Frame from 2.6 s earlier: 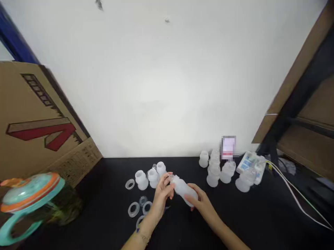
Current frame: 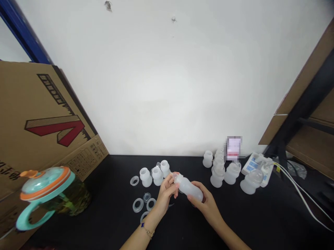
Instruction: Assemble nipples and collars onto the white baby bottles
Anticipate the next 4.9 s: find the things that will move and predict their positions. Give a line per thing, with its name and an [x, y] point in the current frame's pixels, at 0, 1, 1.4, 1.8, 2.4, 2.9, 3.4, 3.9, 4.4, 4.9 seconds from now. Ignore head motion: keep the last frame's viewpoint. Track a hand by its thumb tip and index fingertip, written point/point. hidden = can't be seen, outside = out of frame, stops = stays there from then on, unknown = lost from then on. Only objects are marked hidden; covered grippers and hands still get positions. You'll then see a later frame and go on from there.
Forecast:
white baby bottle with nipple and collar: [189, 188] [188, 190] [188, 190] [187, 190] [188, 193] [188, 194] [187, 194] [187, 196] [186, 190] [191, 182]
left hand: [179, 182]/[179, 174] [177, 179]/[179, 183] [177, 179]/[178, 183] [177, 180]/[177, 183] [178, 181]/[180, 183] [179, 182]/[180, 183] [178, 184]/[180, 185] [177, 186]/[179, 185] [175, 177]/[180, 173] [191, 198]/[185, 171]
right hand: [189, 195]/[189, 185] [190, 198]/[189, 185] [187, 200]/[189, 182] [186, 202]/[188, 184] [185, 204]/[187, 185] [185, 206]/[186, 189] [184, 207]/[185, 191] [183, 210]/[184, 198] [193, 186]/[184, 187] [199, 182]/[190, 175]

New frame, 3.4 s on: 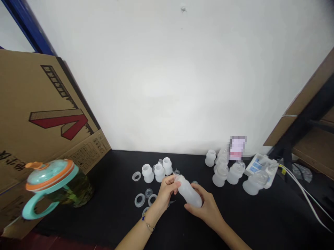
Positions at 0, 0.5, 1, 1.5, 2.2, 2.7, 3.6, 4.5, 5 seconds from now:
white baby bottle with nipple and collar: [189, 192] [189, 194] [189, 188] [193, 180] [195, 179] [195, 181] [195, 182] [197, 180] [197, 180]
left hand: [181, 182]/[182, 182] [180, 184]/[181, 183] [178, 174]/[182, 171] [193, 196]/[187, 170] [191, 191]/[188, 172] [190, 189]/[188, 174] [188, 187]/[188, 175] [184, 187]/[188, 181] [184, 190]/[190, 188]
right hand: [186, 205]/[187, 189] [185, 207]/[185, 196] [195, 184]/[186, 185] [201, 181]/[192, 174] [200, 180]/[194, 175] [199, 182]/[195, 175] [199, 181]/[194, 176] [202, 180]/[197, 176] [202, 180]/[197, 176]

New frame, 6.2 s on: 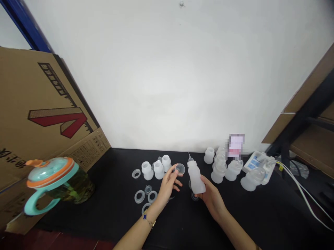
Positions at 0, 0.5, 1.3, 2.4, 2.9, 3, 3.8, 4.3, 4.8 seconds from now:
white baby bottle with nipple and collar: [196, 178] [196, 178] [194, 180] [191, 191] [191, 190] stops
left hand: [177, 170]/[177, 164] [178, 172]/[176, 162] [174, 170]/[173, 163] [170, 168]/[173, 161] [171, 169]/[172, 160] [172, 169]/[173, 160] [175, 172]/[176, 162] stops
right hand: [201, 176]/[195, 174] [201, 176]/[195, 175] [199, 177]/[193, 176] [194, 182]/[187, 184] [194, 181]/[187, 184] [194, 181]/[187, 184] [194, 181]/[188, 181] stops

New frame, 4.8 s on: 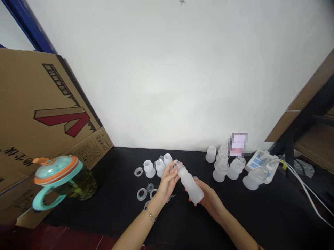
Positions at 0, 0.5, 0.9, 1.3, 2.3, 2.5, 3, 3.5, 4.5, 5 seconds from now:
white baby bottle with nipple and collar: [192, 187] [191, 187] [192, 187] [192, 187] [192, 188] [192, 188] [191, 189] [186, 201] [186, 203] [189, 209]
clear plastic bottle cap: [178, 166] [178, 166] [179, 166] [179, 166] [180, 166] [180, 166] [181, 167] [191, 174] [192, 177] [190, 177]
left hand: [177, 170]/[176, 161] [176, 170]/[176, 161] [176, 170]/[176, 160] [182, 177]/[177, 160] [182, 175]/[178, 161] [182, 175]/[178, 162] [182, 174]/[179, 161] [186, 180]/[188, 168] [186, 182]/[190, 170] [187, 185]/[190, 170]
right hand: [195, 180]/[189, 178] [195, 180]/[189, 179] [195, 180]/[189, 179] [195, 180]/[189, 178] [196, 179]/[189, 178] [195, 180]/[189, 178] [194, 181]/[189, 179] [195, 185]/[194, 170] [196, 186]/[194, 171] [195, 188]/[192, 172]

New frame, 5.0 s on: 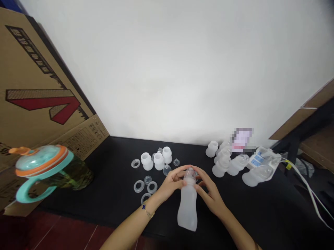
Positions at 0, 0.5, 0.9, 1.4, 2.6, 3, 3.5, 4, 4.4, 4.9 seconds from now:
white baby bottle with nipple and collar: [188, 206] [189, 208] [190, 209] [189, 207] [189, 214] [192, 221] [192, 221] [193, 221] [189, 212] [186, 192]
clear plastic bottle cap: [190, 173] [189, 175] [190, 175] [190, 175] [190, 179] [190, 184] [190, 185] [191, 185] [192, 179] [195, 171]
left hand: [188, 182]/[190, 166] [187, 184]/[190, 167] [188, 184]/[190, 168] [188, 182]/[191, 167] [188, 190]/[190, 173] [190, 196]/[189, 180] [190, 196]/[188, 181] [190, 194]/[189, 182] [189, 187]/[192, 172] [194, 196]/[193, 169]
right hand: [195, 184]/[193, 168] [196, 185]/[193, 168] [196, 186]/[193, 169] [197, 185]/[193, 169] [195, 189]/[192, 173] [194, 193]/[191, 179] [194, 193]/[190, 181] [195, 192]/[190, 181] [196, 188]/[194, 173] [194, 189]/[200, 165]

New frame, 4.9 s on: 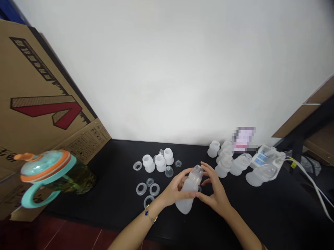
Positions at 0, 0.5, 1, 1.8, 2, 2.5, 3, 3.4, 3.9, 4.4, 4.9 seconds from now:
white baby bottle with nipple and collar: [188, 194] [187, 191] [188, 192] [187, 194] [188, 195] [188, 195] [188, 196] [188, 195] [186, 183] [187, 177] [188, 174]
clear plastic bottle cap: [197, 172] [195, 171] [195, 171] [195, 172] [195, 172] [195, 173] [194, 173] [194, 172] [185, 162] [186, 158] [188, 156]
left hand: [196, 197]/[195, 170] [196, 195]/[193, 173] [197, 196]/[192, 176] [196, 196]/[191, 179] [196, 197]/[191, 180] [196, 199]/[189, 180] [196, 198]/[187, 180] [196, 197]/[187, 181] [192, 182]/[185, 170] [192, 187]/[184, 160] [194, 198]/[183, 156]
right hand: [196, 190]/[202, 166] [189, 207]/[202, 164] [186, 218]/[204, 167] [185, 213]/[193, 176] [186, 211]/[196, 176] [189, 207]/[196, 178] [189, 209]/[191, 180] [189, 211]/[191, 181] [192, 197]/[189, 186] [194, 190]/[190, 181] [195, 188]/[192, 176]

